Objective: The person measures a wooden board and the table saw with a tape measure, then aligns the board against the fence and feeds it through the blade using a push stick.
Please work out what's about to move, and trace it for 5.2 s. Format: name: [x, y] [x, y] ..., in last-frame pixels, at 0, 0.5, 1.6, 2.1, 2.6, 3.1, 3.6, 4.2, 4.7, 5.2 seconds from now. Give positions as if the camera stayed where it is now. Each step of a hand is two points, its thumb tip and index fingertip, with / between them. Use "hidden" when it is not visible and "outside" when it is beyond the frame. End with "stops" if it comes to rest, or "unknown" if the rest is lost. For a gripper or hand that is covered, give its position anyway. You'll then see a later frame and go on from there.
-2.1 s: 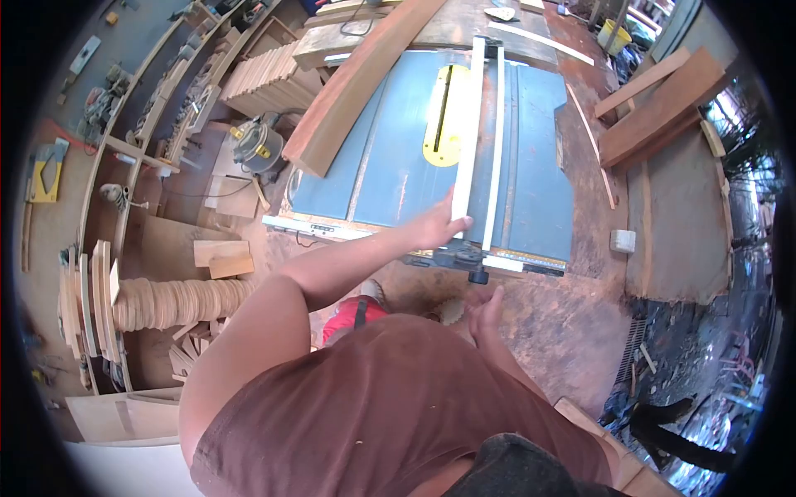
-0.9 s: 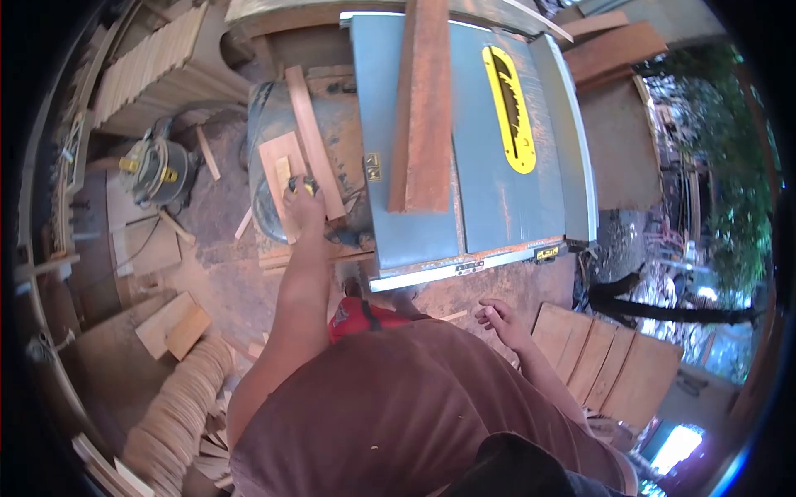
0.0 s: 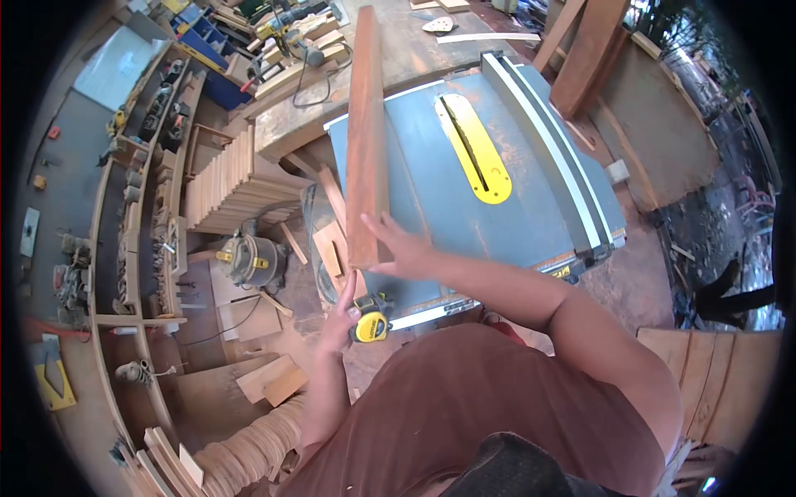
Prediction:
long reddish wooden board: [367, 130] [348, 124] stops
yellow and black tape measure: [369, 324] [360, 254] [397, 207] [400, 188] [405, 193] [402, 193] [395, 199] stops
metal table saw rip fence: [555, 143] [555, 143] [555, 143] [553, 160] [550, 161] [552, 162] [549, 162] stops
left hand: [358, 307]/[351, 271] [358, 234]/[339, 216] [427, 190]/[423, 190] [432, 172]/[424, 174] [434, 174]/[426, 177] [433, 175]/[426, 174] [425, 179]/[419, 181] stops
right hand: [376, 268]/[369, 212] [371, 201]/[370, 183] [522, 199]/[527, 181] [576, 281]/[579, 276] [557, 285]/[558, 280] [558, 285]/[560, 281] [556, 283]/[562, 276] [554, 279]/[561, 267] stops

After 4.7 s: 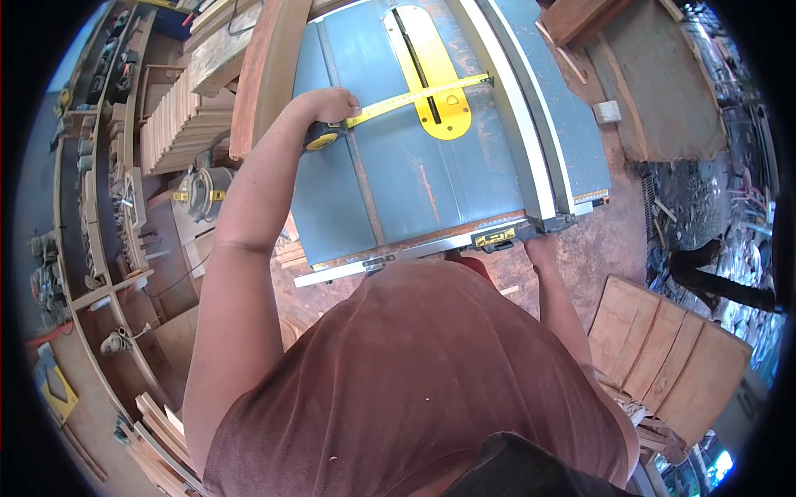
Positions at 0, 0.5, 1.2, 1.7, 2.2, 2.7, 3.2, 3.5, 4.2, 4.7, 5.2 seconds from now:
yellow and black tape measure: [322, 135] [321, 135] [323, 135] [326, 206] [374, 243] [249, 255] [270, 214] [275, 209] [232, 291] [228, 301] [254, 226]
metal table saw rip fence: [520, 99] [520, 100] [515, 80] stops
left hand: [360, 108]/[354, 112] [358, 109]/[354, 112] [359, 109]/[355, 107] [360, 165]/[355, 175] [351, 186]/[368, 194] [233, 252]/[232, 229] [282, 219]/[261, 200] [281, 220]/[272, 195] [250, 276]/[271, 264] [254, 270]/[253, 269] [279, 196]/[274, 197]
right hand: [514, 229]/[525, 212] [516, 226]/[527, 211] [583, 203]/[572, 195] [559, 185]/[555, 182] [395, 232]/[393, 203] [235, 245]/[242, 235] [221, 181]/[227, 137] [225, 173]/[262, 131] [582, 204]/[584, 187] [515, 88]/[516, 80] [468, 110]/[483, 101]

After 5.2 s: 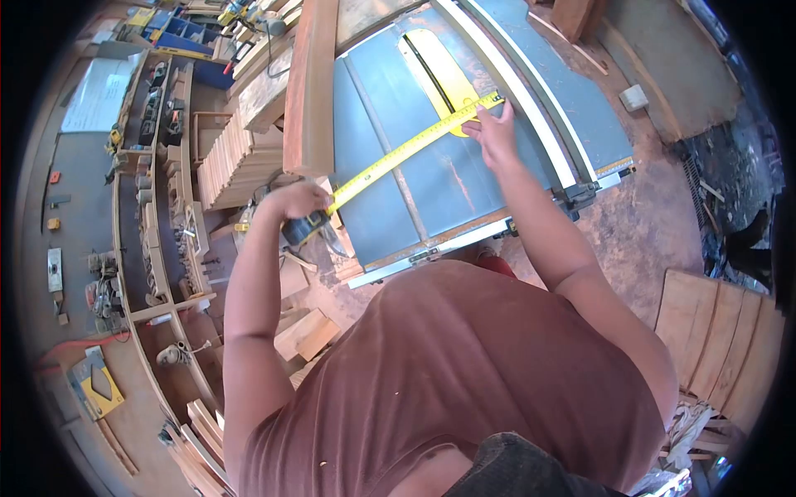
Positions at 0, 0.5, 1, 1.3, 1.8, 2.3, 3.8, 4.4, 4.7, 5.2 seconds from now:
long reddish wooden board: [313, 68] [313, 68] [313, 68] [313, 68] [313, 68] [313, 68] [313, 68] [316, 78] [330, 54] [369, 157]
yellow and black tape measure: [306, 225] [357, 166] [367, 142] [367, 140] [366, 139] [366, 140] [308, 259] [332, 225] [347, 220] [534, 247]
left hand: [328, 201]/[324, 203] [386, 142]/[379, 145] [394, 120]/[392, 122] [395, 121]/[393, 123] [393, 120]/[393, 125] [395, 120]/[393, 126] [275, 245]/[288, 232] [339, 230]/[327, 206] [355, 219]/[349, 195] [293, 174]/[291, 139]
right hand: [478, 105]/[493, 97] [467, 102]/[487, 91] [469, 106]/[484, 92] [466, 106]/[473, 98] [463, 107]/[469, 100] [462, 108]/[468, 101] [296, 247]/[304, 236] [260, 171]/[238, 148] [292, 157]/[293, 118] [371, 391]/[375, 355]

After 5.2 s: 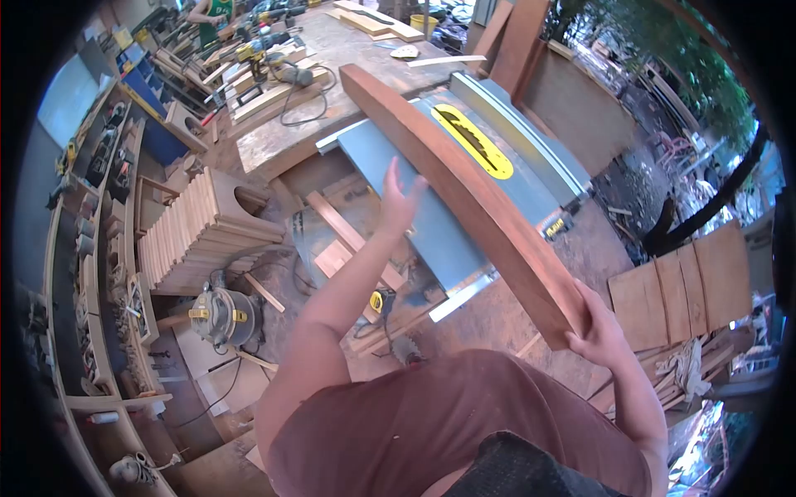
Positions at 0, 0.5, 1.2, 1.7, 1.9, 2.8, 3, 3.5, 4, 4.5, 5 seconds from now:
long reddish wooden board: [458, 184] [531, 266] [603, 216] [630, 338] [605, 345] [489, 238] [463, 234] [395, 230] [428, 281] [435, 284] [415, 213]
yellow and black tape measure: [379, 301] [379, 301] [379, 301] [379, 301] [379, 301] [379, 301] [379, 301] [379, 301] [510, 291] [537, 274] [565, 158]
left hand: [425, 177]/[396, 155] [560, 260]/[574, 261] [686, 277]/[685, 274] [677, 358]/[660, 341] [659, 362]/[643, 343] [534, 248]/[527, 222] [509, 226]/[492, 198] [473, 201]/[455, 181] [436, 190]/[414, 173] [464, 198]/[440, 187] [485, 201]/[468, 180]
right hand: [571, 335]/[579, 280] [641, 416]/[655, 378] [599, 388]/[610, 349] [726, 372]/[722, 355] [694, 388]/[688, 373] [561, 313]/[538, 303] [509, 338]/[500, 323] [519, 354]/[515, 349] [508, 293]/[506, 287] [548, 272]/[540, 267] [566, 158]/[567, 143]

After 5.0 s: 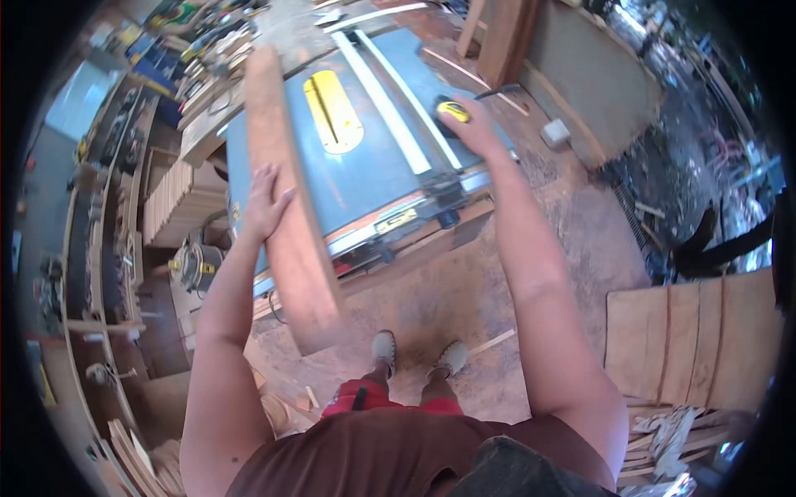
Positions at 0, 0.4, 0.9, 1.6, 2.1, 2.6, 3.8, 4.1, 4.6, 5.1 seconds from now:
long reddish wooden board: [281, 193] [284, 205] [334, 302] [388, 364] [330, 243] [349, 236] [329, 228] [327, 226] stops
left hand: [288, 187]/[274, 164] [293, 191]/[274, 166] [302, 282]/[274, 253] [325, 256]/[294, 233] [307, 191]/[289, 167] [304, 179]/[293, 158] [295, 179]/[300, 164] stops
right hand: [441, 115]/[458, 91] [367, 355]/[361, 341] [471, 469]/[472, 451] outside/[484, 484] [402, 403]/[412, 387] [427, 335]/[413, 330] [366, 260]/[369, 260] [376, 258]/[380, 260] [377, 252]/[380, 246] [379, 256]/[382, 252]

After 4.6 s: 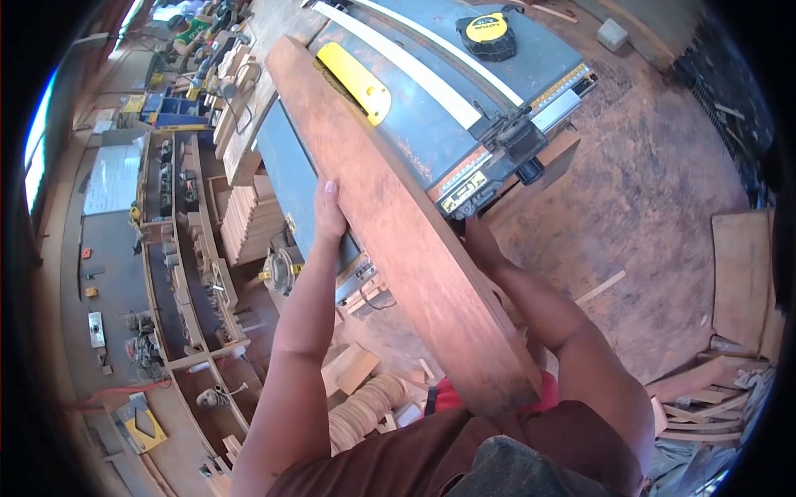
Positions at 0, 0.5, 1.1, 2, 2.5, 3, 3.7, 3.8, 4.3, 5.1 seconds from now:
long reddish wooden board: [383, 217] [380, 218] [385, 214] [386, 202] [378, 195] [382, 198] [394, 220] [383, 226] [448, 348] [467, 377]
left hand: [329, 179]/[334, 156] [327, 176]/[334, 156] [328, 175]/[333, 153] [329, 177]/[327, 152] [327, 176]/[314, 148] [329, 179]/[315, 152] [338, 170]/[318, 153] [340, 173]/[325, 157] [378, 298]/[360, 261] [428, 334]/[399, 293]
right hand: [455, 226]/[457, 217] [459, 228]/[463, 221] [441, 238]/[443, 230] [452, 232]/[459, 223] [452, 231]/[459, 219] [479, 238]/[480, 224] [533, 384]/[529, 353] [498, 397]/[512, 365] [572, 491]/[578, 469] [562, 490]/[572, 466]

